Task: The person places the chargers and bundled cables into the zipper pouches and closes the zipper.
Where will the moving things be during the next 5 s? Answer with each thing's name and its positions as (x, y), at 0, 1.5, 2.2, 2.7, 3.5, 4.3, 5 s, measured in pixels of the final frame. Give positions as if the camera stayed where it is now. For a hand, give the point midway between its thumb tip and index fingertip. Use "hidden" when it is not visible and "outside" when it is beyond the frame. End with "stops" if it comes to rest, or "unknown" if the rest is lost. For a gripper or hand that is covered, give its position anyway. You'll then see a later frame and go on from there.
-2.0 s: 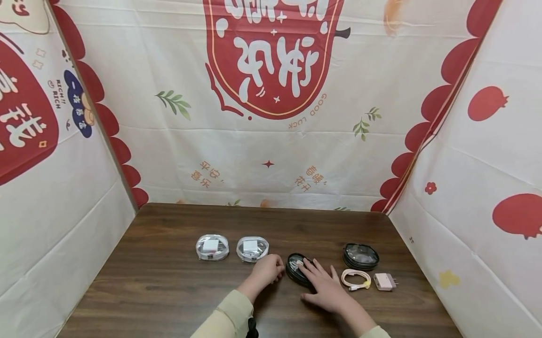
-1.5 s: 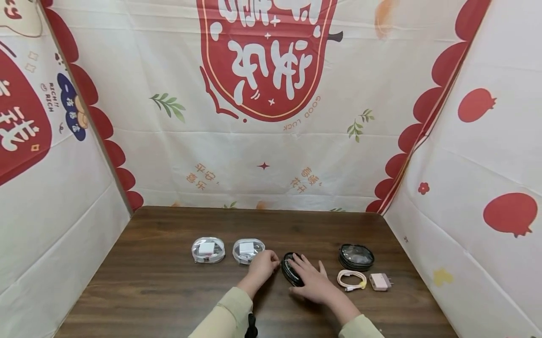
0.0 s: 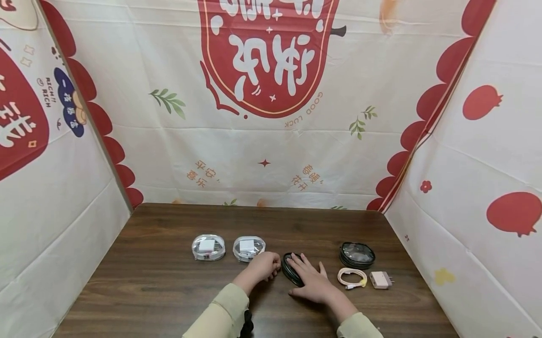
left hand: (287, 268) (288, 272) (287, 267) (287, 273) (290, 284) (286, 277) (287, 273)

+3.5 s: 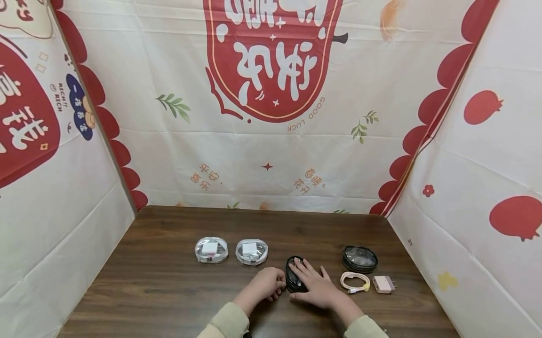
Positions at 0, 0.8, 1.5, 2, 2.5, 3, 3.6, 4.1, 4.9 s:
left hand: (292, 287) (288, 280) (289, 276) (288, 280) (289, 285) (290, 287) (289, 274) stops
right hand: (299, 279) (307, 289) (300, 286) (300, 285) (300, 285) (299, 284) (303, 279) stops

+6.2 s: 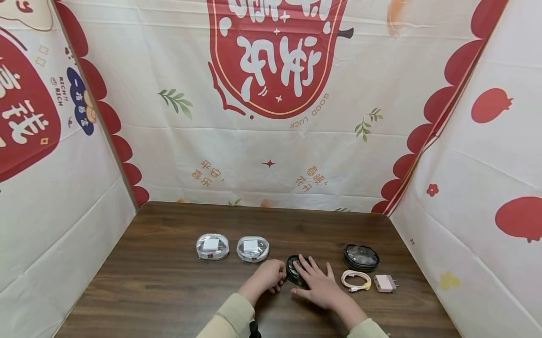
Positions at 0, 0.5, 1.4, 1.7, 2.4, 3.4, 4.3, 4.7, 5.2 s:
black zipper pouch with clear top: (300, 270) (299, 270) (300, 269) (300, 269) (300, 270) (301, 268) (296, 260) (293, 253) (290, 249)
left hand: (292, 277) (290, 271) (290, 272) (291, 274) (294, 277) (290, 269) (290, 260) (286, 256) (284, 250)
right hand: (301, 275) (302, 275) (299, 277) (299, 277) (299, 279) (314, 269) (318, 268) (313, 258) (310, 252)

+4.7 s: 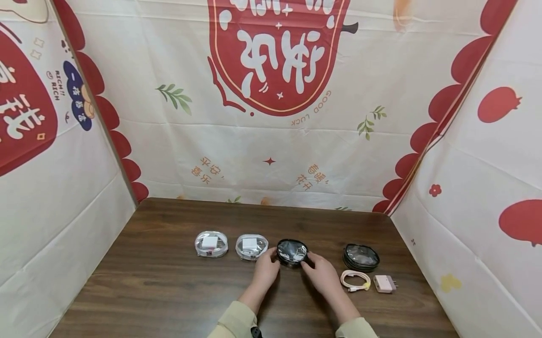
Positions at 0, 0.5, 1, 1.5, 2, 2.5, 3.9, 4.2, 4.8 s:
black zipper pouch with clear top: (362, 256) (362, 256) (362, 256) (362, 256) (359, 257) (353, 257) (327, 266) (325, 269) (324, 273)
left hand: (286, 255) (284, 249) (290, 257) (305, 259) (315, 259) (323, 260) (323, 263) stops
right hand: (313, 257) (310, 251) (317, 256) (349, 257) (377, 255) (363, 257) (338, 269) stops

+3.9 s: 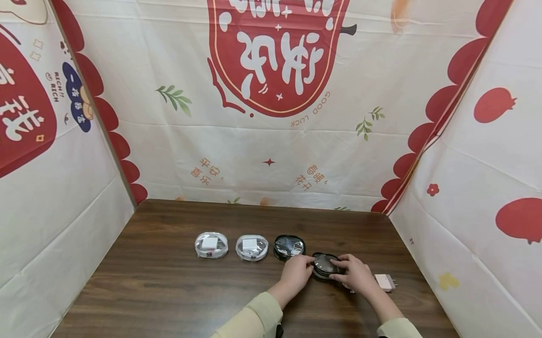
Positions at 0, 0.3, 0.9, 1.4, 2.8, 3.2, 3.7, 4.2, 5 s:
coiled pink cable with yellow tie: hidden hidden hidden hidden (354, 279) (352, 278) (356, 278) (338, 281) (327, 281)
right hand: (338, 268) (338, 271) (340, 270) (342, 267) (370, 282) (367, 281) (373, 281) (355, 282) (343, 284)

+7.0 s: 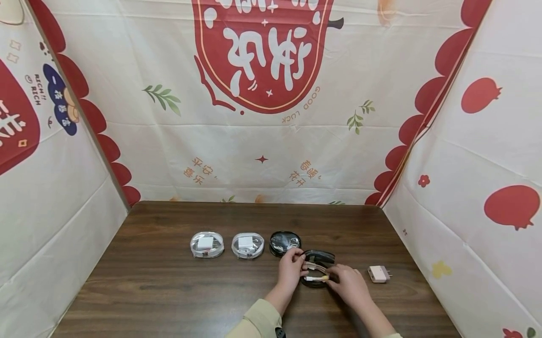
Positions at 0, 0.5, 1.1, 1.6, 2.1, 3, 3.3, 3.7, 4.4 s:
pink wall charger: (379, 273) (379, 273) (377, 273) (377, 273) (373, 277) (341, 279) (333, 279) (326, 277) (321, 274)
right hand: (335, 279) (354, 277) (386, 275) (387, 274) (385, 278) (354, 279) (344, 280) (338, 279) (332, 276)

